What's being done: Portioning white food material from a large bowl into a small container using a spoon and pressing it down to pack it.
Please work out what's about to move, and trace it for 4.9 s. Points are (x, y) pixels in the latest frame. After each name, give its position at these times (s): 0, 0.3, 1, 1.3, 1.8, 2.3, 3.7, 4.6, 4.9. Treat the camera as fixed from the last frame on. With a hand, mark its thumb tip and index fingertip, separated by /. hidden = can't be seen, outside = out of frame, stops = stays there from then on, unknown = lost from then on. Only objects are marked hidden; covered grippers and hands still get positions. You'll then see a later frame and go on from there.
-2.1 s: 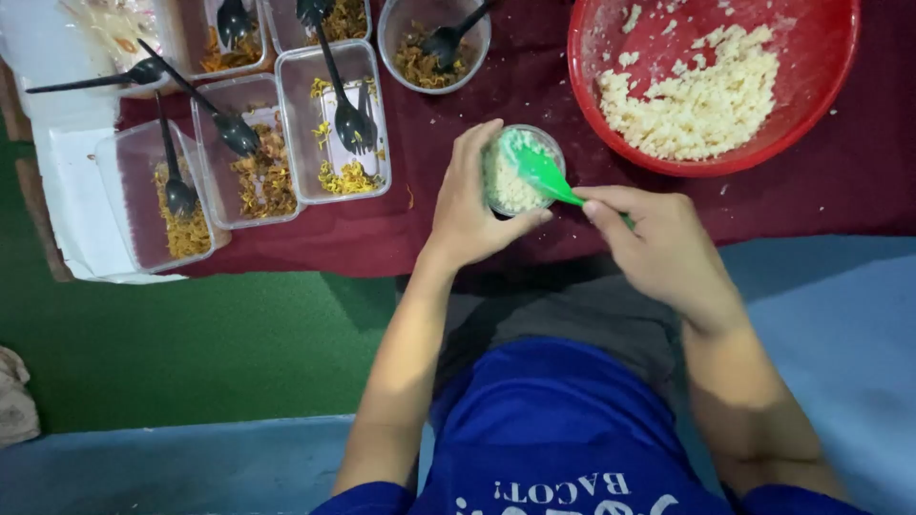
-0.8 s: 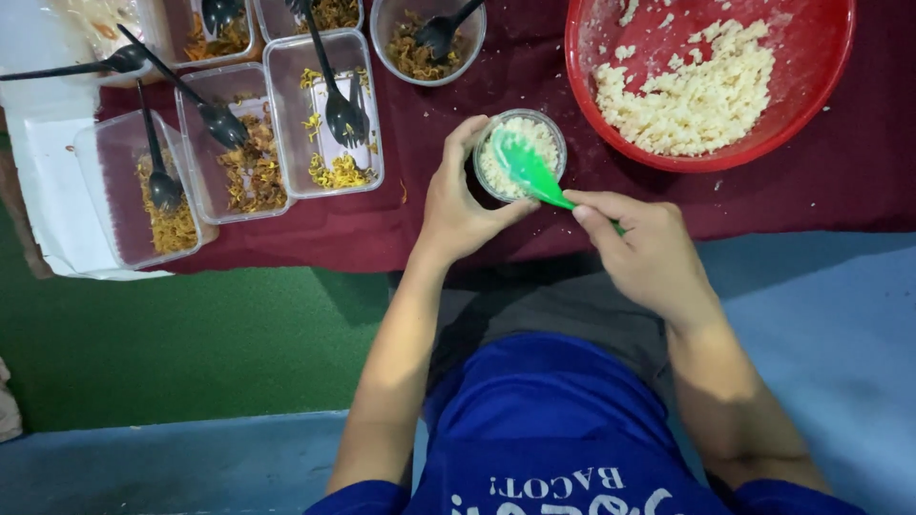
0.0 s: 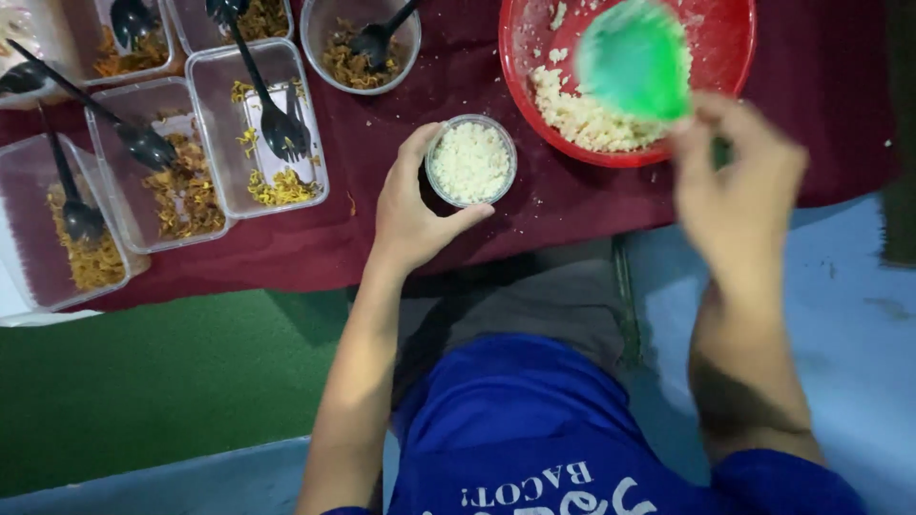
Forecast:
green plastic spoon: (647, 72) (716, 18) (571, 104) (591, 128) (581, 132) (515, 164) (527, 182) (511, 178) (512, 196)
small clear round cup of white food: (471, 162) (470, 162) (470, 166) (488, 172) (486, 173) (484, 175) (478, 182) stops
left hand: (490, 209)/(437, 130) (490, 211)/(435, 127) (490, 214)/(438, 129) (509, 219)/(475, 141) (509, 220)/(442, 125) (510, 223)/(439, 127) (454, 187)/(444, 152) (507, 229)/(439, 134) (493, 226)/(441, 134)
right hand: (689, 122)/(685, 98) (745, 61)/(758, 67) (610, 120)/(607, 132) (632, 126)/(679, 166) (639, 152)/(624, 141) (564, 195)/(557, 177) (581, 204)/(573, 186) (557, 202)/(550, 181) (564, 207)/(555, 195)

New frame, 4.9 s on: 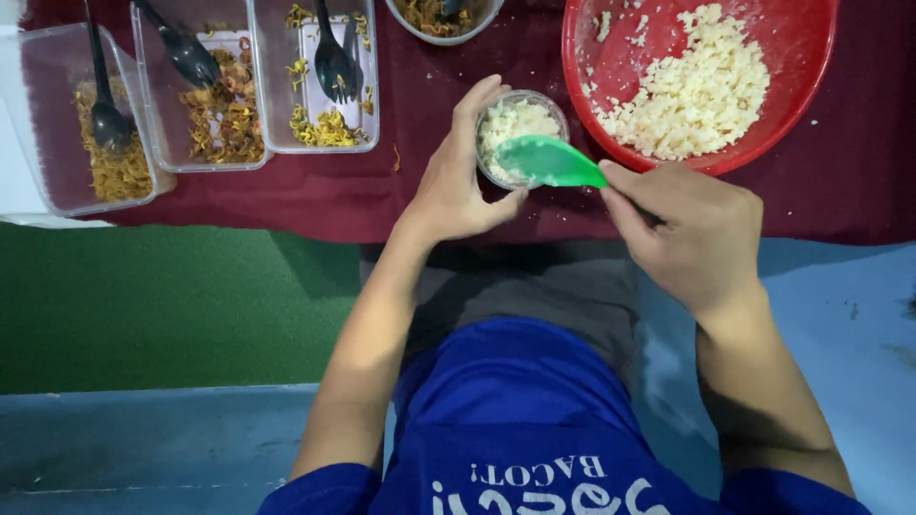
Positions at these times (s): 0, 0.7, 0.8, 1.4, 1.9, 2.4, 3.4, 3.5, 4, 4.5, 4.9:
green plastic spoon: (558, 162) (549, 154) (549, 155) (557, 115) (566, 143) (554, 150) (559, 154) (567, 145) (567, 146) (549, 146) (570, 152)
left hand: (527, 191)/(495, 80) (526, 193)/(493, 78) (526, 195)/(493, 80) (540, 200)/(491, 79) (540, 203)/(489, 68) (535, 197)/(493, 72) (530, 206)/(508, 78) (531, 205)/(510, 80) (532, 207)/(507, 79) (533, 206)/(505, 78) (540, 205)/(495, 72)
right hand: (611, 182)/(605, 168) (601, 171)/(596, 166) (598, 167)/(596, 168) (613, 163)/(597, 131) (608, 170)/(608, 155) (589, 171)/(599, 174) (604, 168)/(601, 173) (620, 157)/(616, 156) (593, 176)/(610, 172) (579, 176)/(591, 160) (593, 182)/(603, 171)

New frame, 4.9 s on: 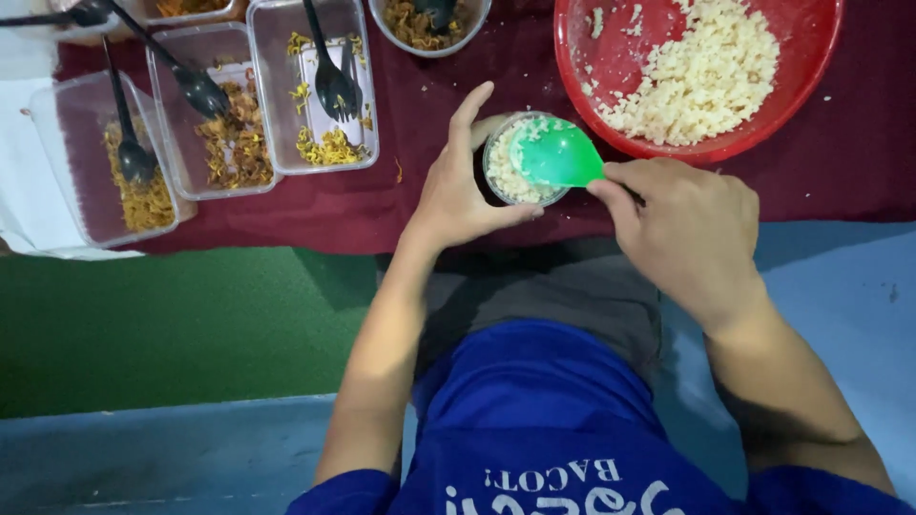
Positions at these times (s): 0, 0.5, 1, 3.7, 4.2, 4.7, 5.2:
green plastic spoon: (567, 159) (542, 158) (524, 147) (529, 162) stops
small clear round cup of white food: (527, 160) (525, 152) (517, 142) (521, 149) (514, 147) (511, 150) (505, 150)
large red bowl of white food: (698, 37) (698, 37) (698, 37) (698, 37) (698, 37) (704, 42) (734, 49)
left hand: (542, 214)/(484, 89) (535, 200)/(473, 86) (534, 187)/(470, 81) (540, 190)/(485, 102) (533, 194)/(471, 98) (534, 195)/(471, 100) (521, 192)/(470, 104)
right hand: (592, 186)/(602, 174) (575, 184)/(581, 170) (567, 171)/(568, 162) (417, 214)/(396, 266) (750, 142)/(695, 195) (605, 159)/(620, 145) (664, 160)/(677, 151)

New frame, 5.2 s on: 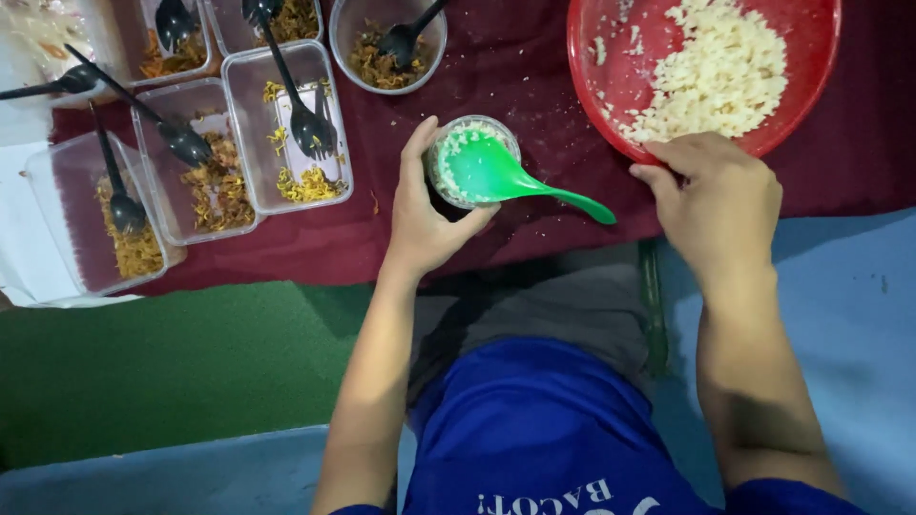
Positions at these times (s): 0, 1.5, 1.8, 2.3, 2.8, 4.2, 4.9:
green plastic spoon: (498, 175) (500, 171) (502, 164) (517, 170) (519, 187) (522, 173) (528, 168)
small clear round cup of white food: (474, 163) (474, 173) (474, 178) (481, 186) stops
left hand: (495, 204)/(434, 120) (496, 219)/(423, 110) (487, 226)/(428, 115) (507, 228)/(433, 116) (495, 229)/(429, 118) (493, 239)/(444, 122) (493, 238)/(443, 123)
right hand: (641, 163)/(652, 154) (541, 188)/(534, 188) (543, 179)/(547, 179) (552, 182)/(547, 172) (548, 177)/(551, 170) (559, 173)/(557, 169) (567, 184)/(566, 177)

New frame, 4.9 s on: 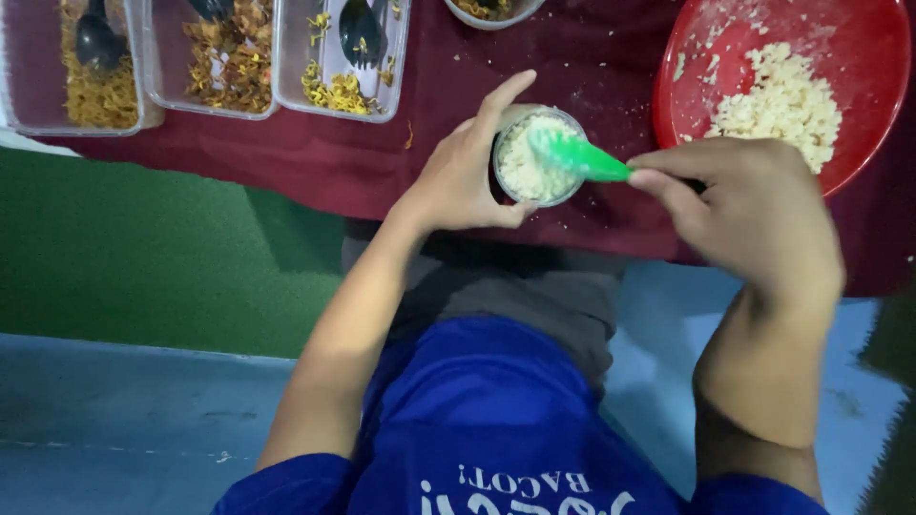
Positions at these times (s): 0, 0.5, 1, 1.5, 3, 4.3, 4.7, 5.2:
green plastic spoon: (584, 157) (559, 182) (548, 173) (561, 168) (558, 164) (580, 157) (578, 153) (555, 172)
small clear round cup of white food: (540, 157) (548, 154) (548, 152) (553, 148) stops
left hand: (529, 216)/(531, 79) (543, 208)/(529, 77) (538, 200)/(525, 74) (544, 208)/(537, 94) (548, 208)/(542, 101) stops
right hand: (631, 185)/(627, 178) (607, 207)/(599, 188) (586, 221)/(569, 201) (593, 216)/(583, 183) (601, 206)/(586, 189) (610, 203)/(594, 186) (605, 211)/(590, 195) (590, 216)/(577, 198)

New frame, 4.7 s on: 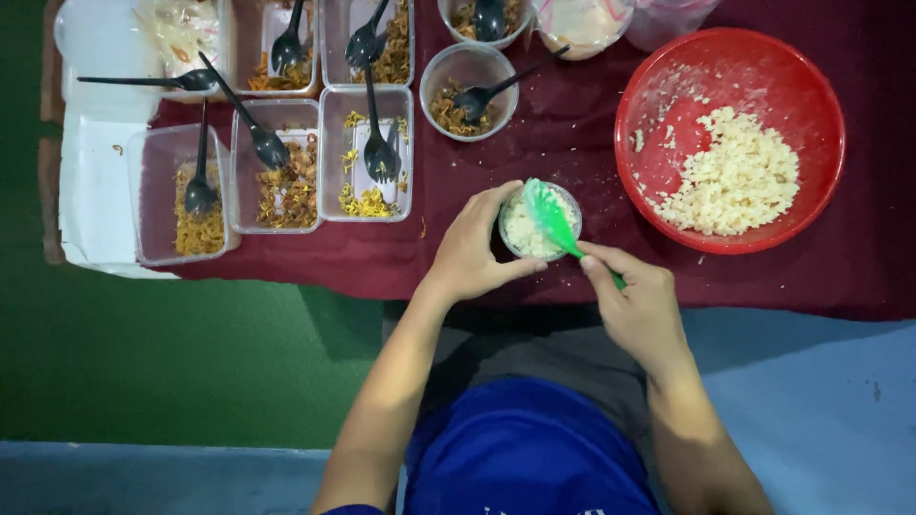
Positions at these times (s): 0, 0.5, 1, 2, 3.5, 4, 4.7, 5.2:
green plastic spoon: (555, 222) (539, 240) (548, 228) (541, 235) (530, 246) (552, 228) (546, 238) (830, 164)
right hand: (589, 266)/(573, 254) (577, 271)/(563, 258) (580, 266)/(566, 254) (578, 273)/(565, 259) (570, 272)/(555, 262) (588, 267)/(573, 256) (586, 272)/(573, 265) (837, 207)/(828, 188)

